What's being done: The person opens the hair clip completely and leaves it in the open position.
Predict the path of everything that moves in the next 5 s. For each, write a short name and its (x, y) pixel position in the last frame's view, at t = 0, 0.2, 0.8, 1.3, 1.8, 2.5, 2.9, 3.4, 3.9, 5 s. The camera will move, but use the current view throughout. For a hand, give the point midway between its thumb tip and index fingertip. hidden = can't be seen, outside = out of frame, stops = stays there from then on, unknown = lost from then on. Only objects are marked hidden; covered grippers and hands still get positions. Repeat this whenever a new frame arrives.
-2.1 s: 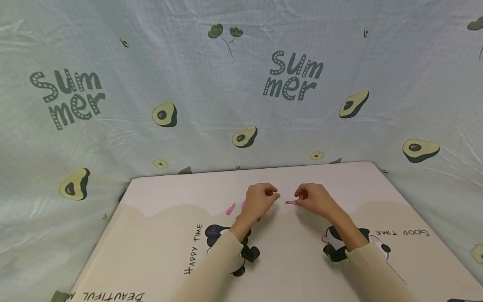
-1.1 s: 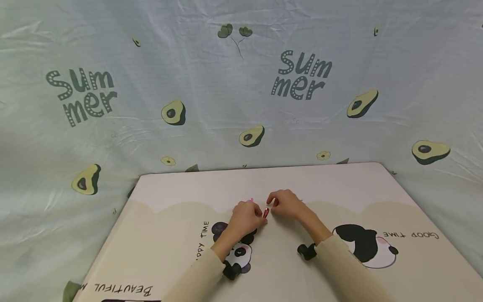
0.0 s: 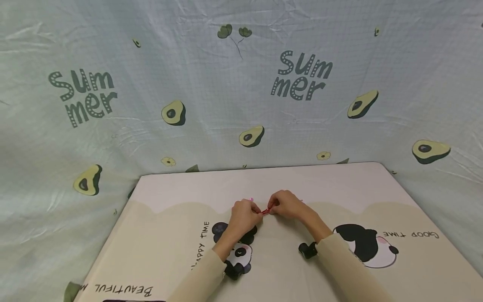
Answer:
left hand: (258, 214) (258, 211) (260, 206) (260, 208) (258, 205) (255, 209) (254, 209) (254, 209) (254, 212) (256, 215)

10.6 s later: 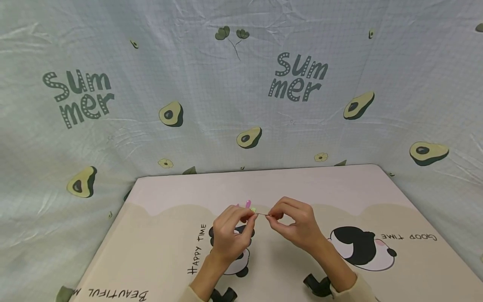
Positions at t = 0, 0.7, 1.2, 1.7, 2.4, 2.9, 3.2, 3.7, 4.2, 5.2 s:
red snap hair clip: (263, 214) (264, 213) (264, 213) (263, 212) (264, 210) (265, 210) (265, 210) (268, 208) (289, 206) (298, 212)
left hand: (253, 214) (255, 216) (254, 215) (254, 215) (254, 213) (254, 213) (254, 213) (258, 213) (280, 211) (289, 213)
right hand: (265, 218) (265, 215) (266, 217) (265, 215) (268, 213) (268, 213) (268, 213) (270, 211) (292, 208) (301, 212)

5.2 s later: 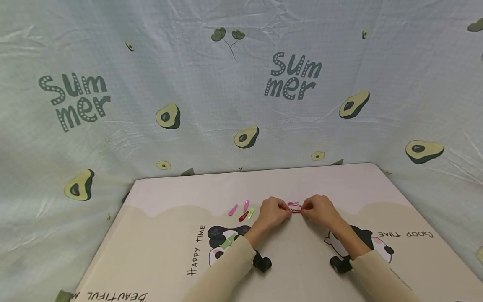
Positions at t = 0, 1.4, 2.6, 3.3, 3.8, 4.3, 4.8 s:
left hand: (287, 213) (288, 214) (250, 206) (247, 217) stops
right hand: (299, 211) (300, 212) (274, 207) (253, 207) (250, 208) stops

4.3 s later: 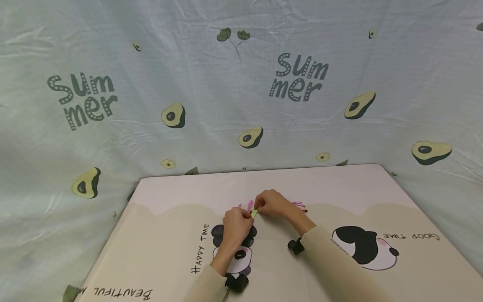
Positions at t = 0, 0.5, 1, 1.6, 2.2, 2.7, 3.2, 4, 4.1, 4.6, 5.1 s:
light green snap hair clip: (254, 213) (255, 213) (255, 214) (257, 214) (261, 213) stops
left hand: (249, 217) (248, 219) (249, 219) (250, 218) (253, 213) (258, 213) (257, 214) (252, 212) stops
right hand: (255, 210) (256, 211) (256, 212) (258, 213) (264, 213) (269, 217) (270, 213) (267, 212) stops

